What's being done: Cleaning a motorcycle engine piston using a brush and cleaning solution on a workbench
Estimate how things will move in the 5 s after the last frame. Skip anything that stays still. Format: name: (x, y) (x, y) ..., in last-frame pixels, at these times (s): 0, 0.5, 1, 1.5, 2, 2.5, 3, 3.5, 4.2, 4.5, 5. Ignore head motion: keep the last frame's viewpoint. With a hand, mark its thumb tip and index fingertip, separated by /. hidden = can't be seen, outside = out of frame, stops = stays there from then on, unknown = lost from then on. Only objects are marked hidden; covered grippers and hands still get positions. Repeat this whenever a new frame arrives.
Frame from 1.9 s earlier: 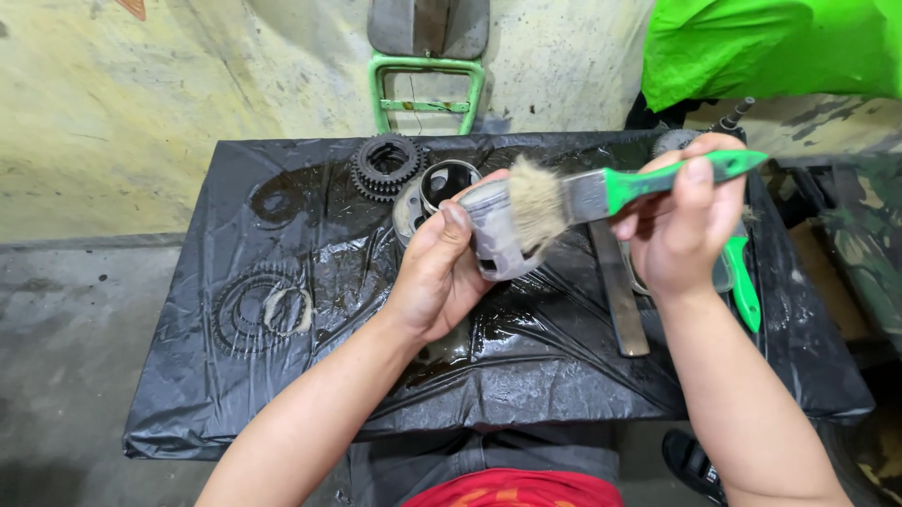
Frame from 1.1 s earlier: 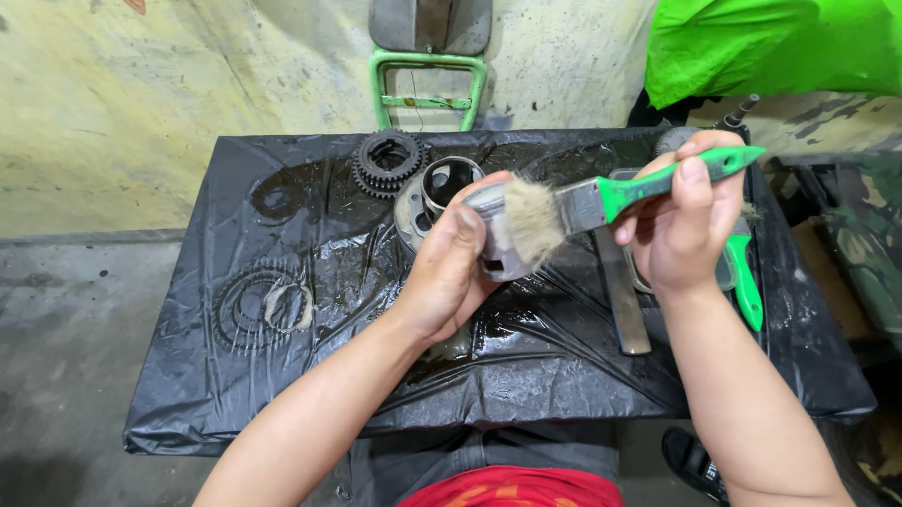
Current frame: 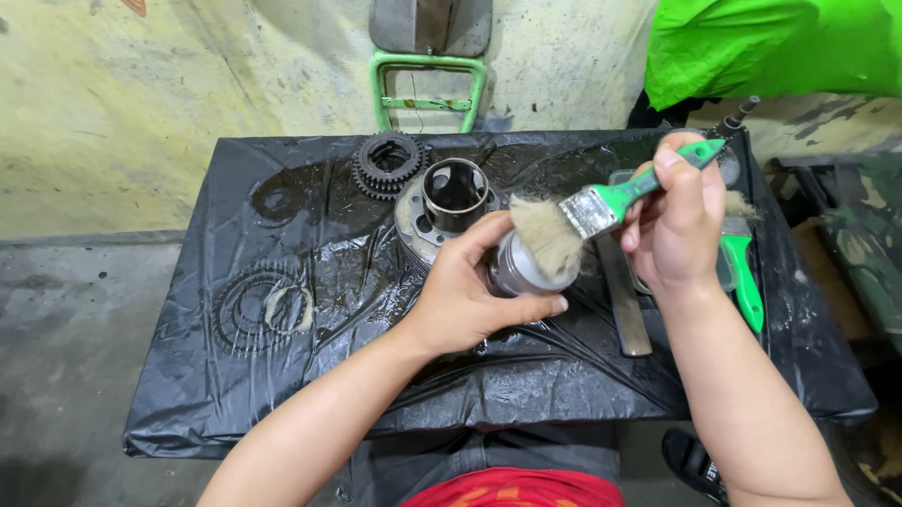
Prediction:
silver metal piston: (533, 265) (488, 246) (487, 219) (498, 235) (495, 223) (489, 223) (484, 216) (485, 223) (505, 259) (508, 255) (513, 258)
green-handled paintbrush: (613, 200) (612, 214) (618, 194) (617, 203) (600, 229) (638, 200) (615, 230) (637, 197) (638, 222) (635, 219) (611, 249)
left hand: (561, 305)/(549, 219) (471, 238)/(510, 186) (446, 204)/(467, 162) (472, 222)/(476, 175) (471, 222)/(472, 179) (475, 222)/(460, 172) (475, 221)/(458, 170) (481, 223)/(460, 170) (528, 272)/(515, 200) (512, 270)/(513, 192) (508, 287)/(526, 212)
right hand: (663, 155)/(666, 163) (664, 164)/(659, 159) (689, 157)/(682, 146) (688, 164)/(667, 153) (670, 195)/(678, 186) (728, 181)/(728, 178) (696, 203)/(702, 198) (718, 177)/(725, 174) (717, 180)/(708, 173) (717, 185)/(723, 180) (683, 215)/(701, 209)

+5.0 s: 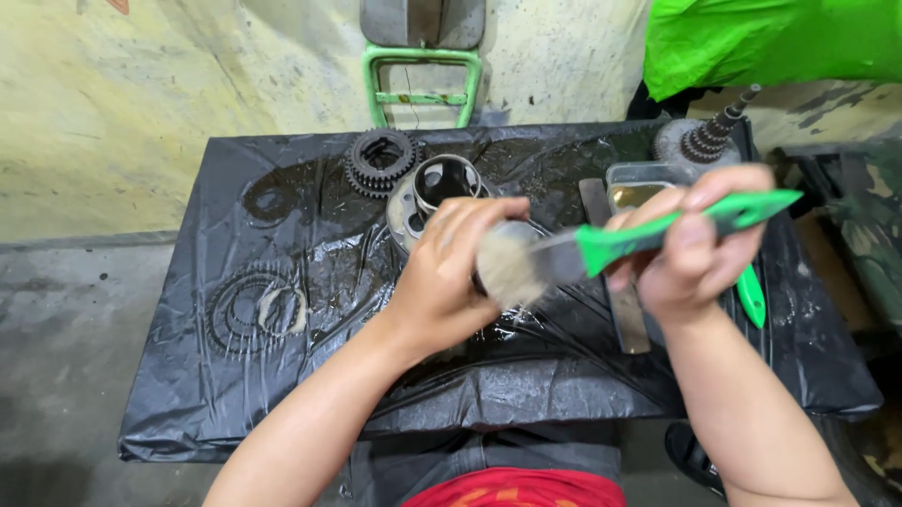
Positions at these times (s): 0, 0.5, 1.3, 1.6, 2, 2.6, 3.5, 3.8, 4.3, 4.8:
silver metal piston: (507, 256) (509, 270) (472, 230) (484, 223) (489, 231) (481, 233) (482, 235) (483, 224) (492, 238) (487, 236)
green-handled paintbrush: (606, 246) (628, 214) (619, 200) (629, 196) (627, 201) (618, 212) (602, 213) (584, 234) (634, 192) (624, 200)
left hand: (502, 285)/(519, 209) (531, 310)/(526, 221) (448, 217)/(480, 167) (457, 207)/(475, 166) (468, 227)/(488, 167) (465, 252)/(508, 181) (432, 210)/(506, 189) (433, 209)/(487, 177) (463, 208)/(492, 181) (451, 207)/(487, 175)
right hand: (679, 210)/(698, 204) (710, 175)/(710, 169) (702, 166)/(697, 159) (712, 167)/(704, 161) (713, 174)/(700, 164) (699, 179)/(689, 171) (676, 177)/(674, 169) (652, 200)/(663, 191) (718, 162)/(712, 152) (702, 161)/(684, 162)

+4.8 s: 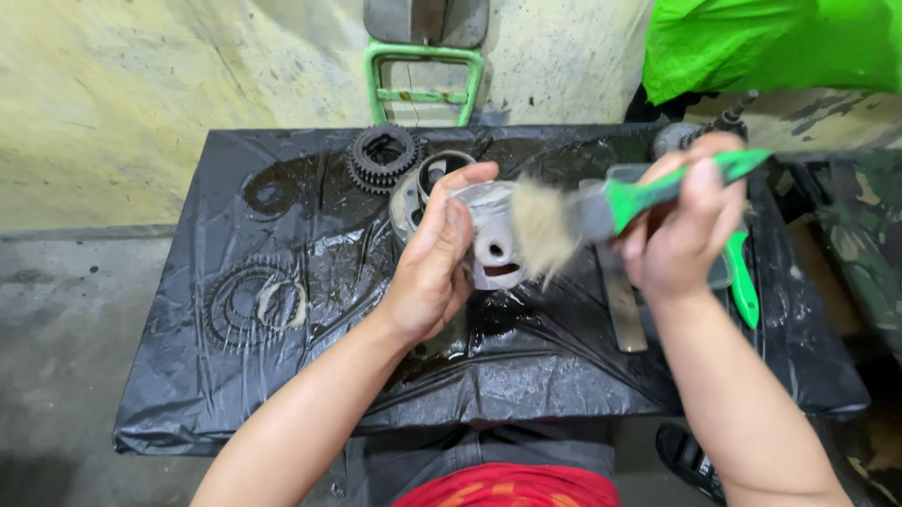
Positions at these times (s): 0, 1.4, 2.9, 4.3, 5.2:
silver metal piston: (492, 234) (502, 230) (479, 251) (488, 230) (478, 232)
green-handled paintbrush: (627, 201) (615, 230) (594, 222) (595, 224) (614, 203)
left hand: (457, 204)/(492, 174) (487, 227)/(510, 171) (453, 190)/(512, 198) (472, 237)/(504, 174) (483, 229)/(501, 185)
right hand: (706, 164)/(687, 164) (693, 188)/(698, 183) (669, 188)/(667, 181) (669, 184)/(663, 174) (694, 171)/(678, 163)

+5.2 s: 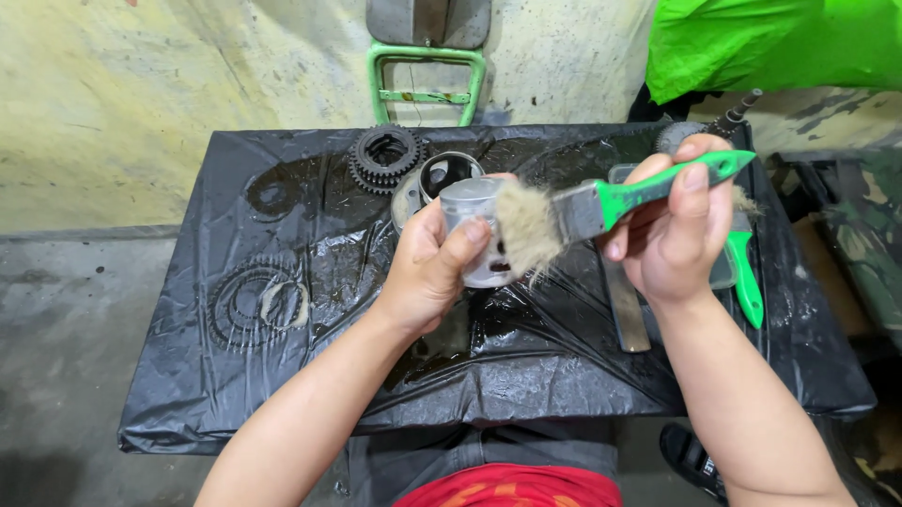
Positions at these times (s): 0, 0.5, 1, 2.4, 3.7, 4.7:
silver metal piston: (479, 231) (486, 231) (488, 224) (496, 225) stops
green-handled paintbrush: (616, 201) (591, 226) (614, 194) (591, 231) (590, 228) (628, 192)
left hand: (484, 228)/(502, 184) (470, 227)/(508, 194) (470, 206)/(486, 173) (473, 215)/(514, 183) (470, 213)/(496, 163) (468, 210)/(485, 154)
right hand: (696, 168)/(680, 160) (660, 183)/(656, 173) (687, 165)/(681, 153) (666, 193)/(675, 187) (664, 195)/(671, 190) (708, 161)/(703, 150)

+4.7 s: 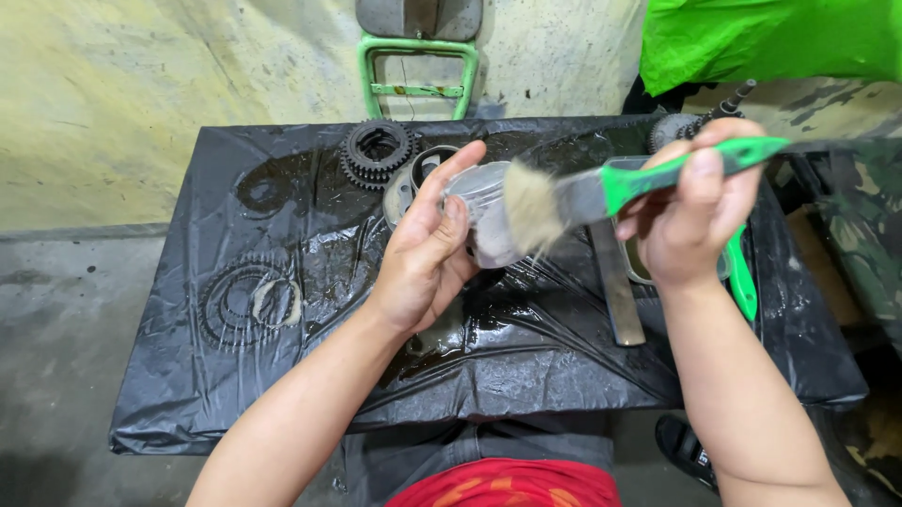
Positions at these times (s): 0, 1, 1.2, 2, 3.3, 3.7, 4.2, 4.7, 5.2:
silver metal piston: (488, 214) (487, 207) (489, 221) (505, 257) (479, 225) (495, 232) (473, 236) (467, 236) (467, 226)
green-handled paintbrush: (623, 186) (592, 211) (639, 166) (593, 208) (615, 190) (615, 214) (575, 239) (604, 213) (590, 222)
left hand: (461, 206)/(478, 149) (469, 216)/(475, 150) (511, 268)/(486, 155) (531, 305)/(526, 214) (424, 186)/(480, 171) (461, 209)/(505, 187) (458, 217)/(480, 202) (459, 219)/(458, 201) (414, 189)/(471, 157)
right hand: (703, 153)/(697, 143) (667, 165)/(663, 160) (723, 133)/(701, 129) (651, 160)/(642, 157) (690, 157)/(681, 146) (700, 174)/(691, 163) (648, 201)/(650, 187) (694, 185)/(688, 172) (672, 193)/(665, 181)

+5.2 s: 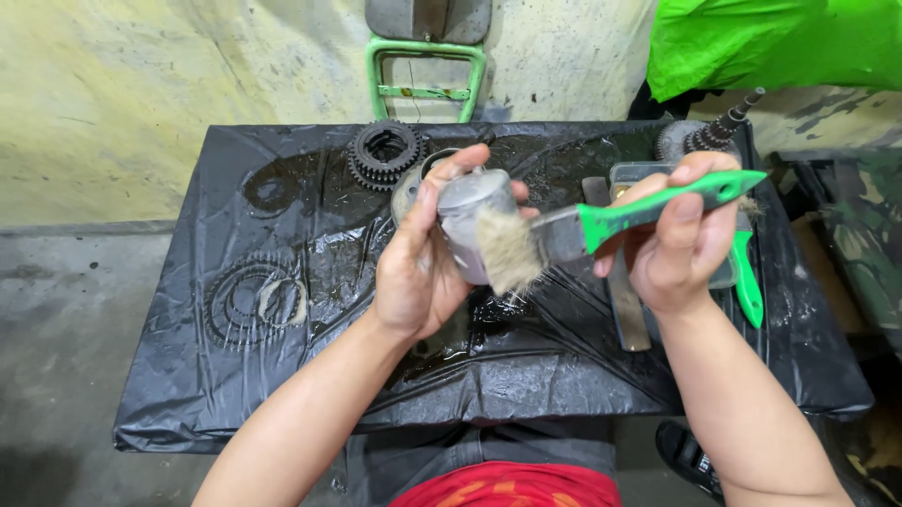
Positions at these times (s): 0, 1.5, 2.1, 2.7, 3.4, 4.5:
green-handled paintbrush: (600, 224) (596, 236) (624, 219) (582, 241) (575, 252) (589, 243)
left hand: (426, 188)/(483, 156) (449, 201)/(489, 151) (480, 230)/(495, 154) (466, 217)/(503, 190) (458, 229)/(510, 187) (466, 234)/(510, 180)
right hand: (685, 196)/(678, 184) (673, 210)/(684, 197) (713, 188)/(709, 179) (659, 207)/(663, 197) (653, 224)/(658, 210) (670, 198)/(671, 192)

